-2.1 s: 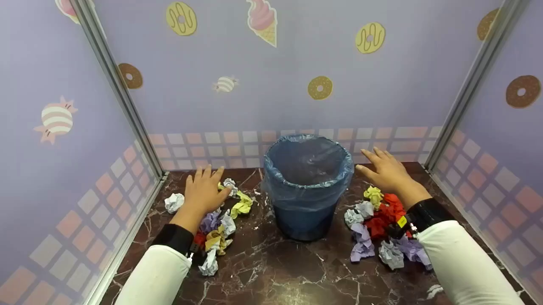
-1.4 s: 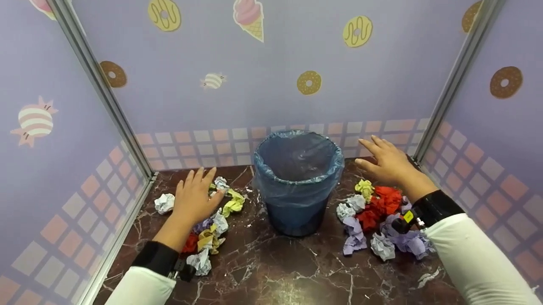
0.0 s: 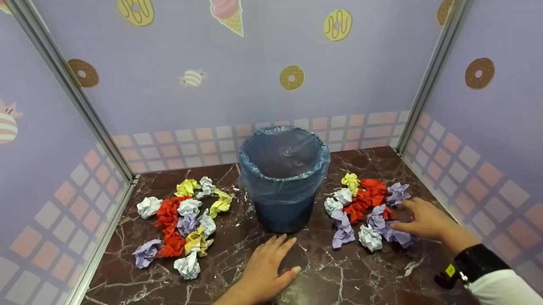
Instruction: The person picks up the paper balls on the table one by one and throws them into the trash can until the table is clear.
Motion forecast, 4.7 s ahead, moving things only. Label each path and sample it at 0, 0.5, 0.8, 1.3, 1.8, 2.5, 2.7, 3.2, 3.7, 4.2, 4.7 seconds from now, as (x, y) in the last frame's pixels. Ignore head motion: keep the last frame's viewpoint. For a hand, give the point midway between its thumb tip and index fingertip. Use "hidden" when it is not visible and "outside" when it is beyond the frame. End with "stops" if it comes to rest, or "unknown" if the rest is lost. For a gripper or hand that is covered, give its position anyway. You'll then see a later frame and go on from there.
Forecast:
purple crumpled paper ball: (400, 236) (394, 229) (393, 229) (393, 230) (399, 215) (388, 166) (382, 155) (340, 126) (295, 131) (273, 152) (271, 155)
left hand: (294, 248) (296, 252) (295, 251) (291, 249) (284, 244) (254, 231) (241, 228) (215, 225) (199, 230) (189, 237) (188, 241)
right hand: (389, 213) (385, 225) (386, 227) (388, 230) (393, 215) (388, 166) (380, 154) (339, 125) (296, 129) (276, 147) (274, 153)

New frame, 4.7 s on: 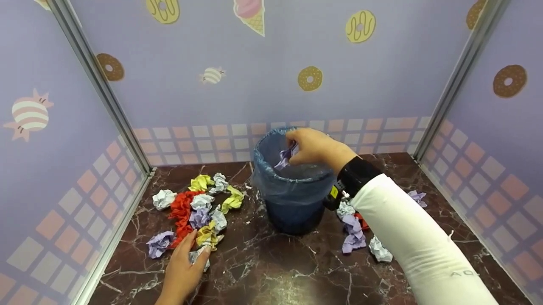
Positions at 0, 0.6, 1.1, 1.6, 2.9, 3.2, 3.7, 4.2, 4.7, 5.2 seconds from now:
white crumpled paper ball: (380, 250) (380, 250) (380, 250) (380, 250) (378, 244) (376, 247) (379, 247) (378, 248) (379, 247) (396, 207)
left hand: (200, 235) (203, 233) (216, 231) (251, 232) (321, 254) (326, 255) (327, 254) (325, 255) (322, 250) (315, 242)
right hand: (289, 153) (286, 152) (293, 145) (339, 142) (365, 238) (364, 246) (370, 244) (373, 247) (374, 246) (384, 210)

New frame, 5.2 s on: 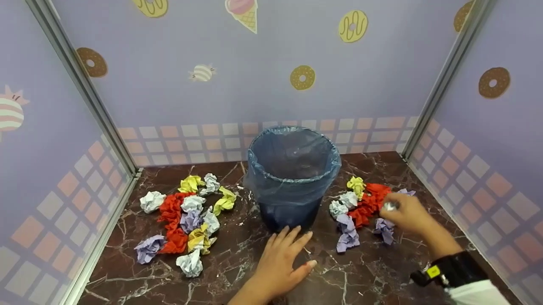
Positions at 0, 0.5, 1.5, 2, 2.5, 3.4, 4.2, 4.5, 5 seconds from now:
white crumpled paper ball: (389, 206) (394, 147) (290, 141) (286, 148) (286, 174) hidden hidden hidden hidden
purple crumpled paper ball: (406, 193) (406, 193) (406, 193) (406, 193) (406, 193) (406, 193) (406, 193) (403, 201) (402, 205)
left hand: (311, 243) (278, 221) (226, 220) (222, 227) (221, 225) (272, 235) (305, 257) (303, 259) (301, 258)
right hand: (377, 209) (377, 149) (284, 145) (281, 151) (276, 149) (352, 129) (392, 172) (390, 196) (394, 204)

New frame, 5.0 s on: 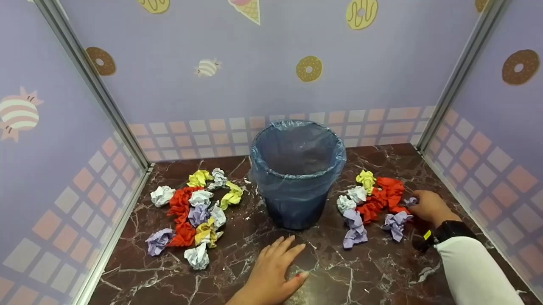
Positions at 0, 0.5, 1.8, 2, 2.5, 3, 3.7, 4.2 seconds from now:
purple crumpled paper ball: (411, 202) (415, 205) (423, 208) (428, 207) (437, 176) (418, 131) (343, 109) (293, 130)
left hand: (304, 254) (301, 253) (294, 246) (290, 244) (273, 235) (242, 228) (215, 229) (216, 235)
right hand: (405, 199) (409, 203) (415, 207) (419, 206) (425, 177) (410, 135) (339, 114) (295, 133)

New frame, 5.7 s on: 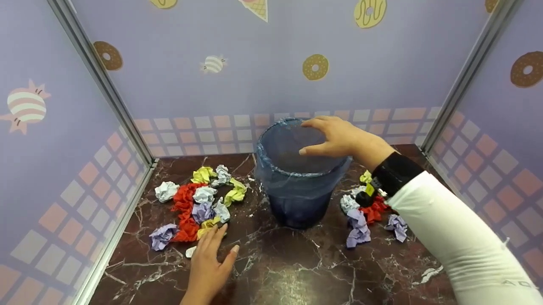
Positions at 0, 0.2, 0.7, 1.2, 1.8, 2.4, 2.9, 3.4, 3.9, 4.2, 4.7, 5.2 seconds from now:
purple crumpled paper ball: (397, 226) (397, 226) (397, 226) (397, 226) (396, 230) hidden hidden hidden (411, 204) (413, 176) (399, 129) (347, 114)
left hand: (229, 232) (238, 231) (267, 234) (299, 239) (331, 248) (331, 249) (333, 251) (337, 253) (325, 246) (308, 240) (275, 229) (256, 224)
right hand: (298, 135) (316, 131) (363, 143) (379, 187) (385, 218) (388, 223) (390, 222) (393, 221) (397, 204) (399, 179) (384, 133) (335, 119)

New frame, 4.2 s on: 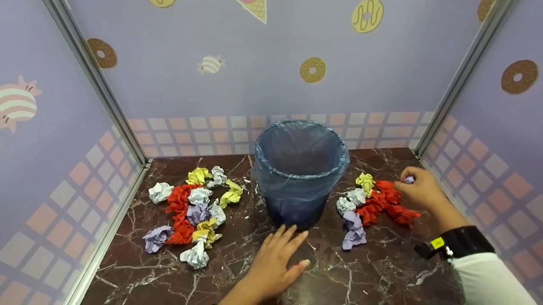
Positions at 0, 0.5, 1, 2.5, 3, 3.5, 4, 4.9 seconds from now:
purple crumpled paper ball: (409, 180) (397, 133) (347, 118) hidden hidden hidden hidden hidden
left hand: (305, 242) (273, 232) (253, 226) (221, 232) (225, 233) (252, 234) (300, 234) (338, 251)
right hand: (395, 181) (380, 136) (333, 122) (284, 148) (300, 142) (348, 135) (389, 148) (389, 204)

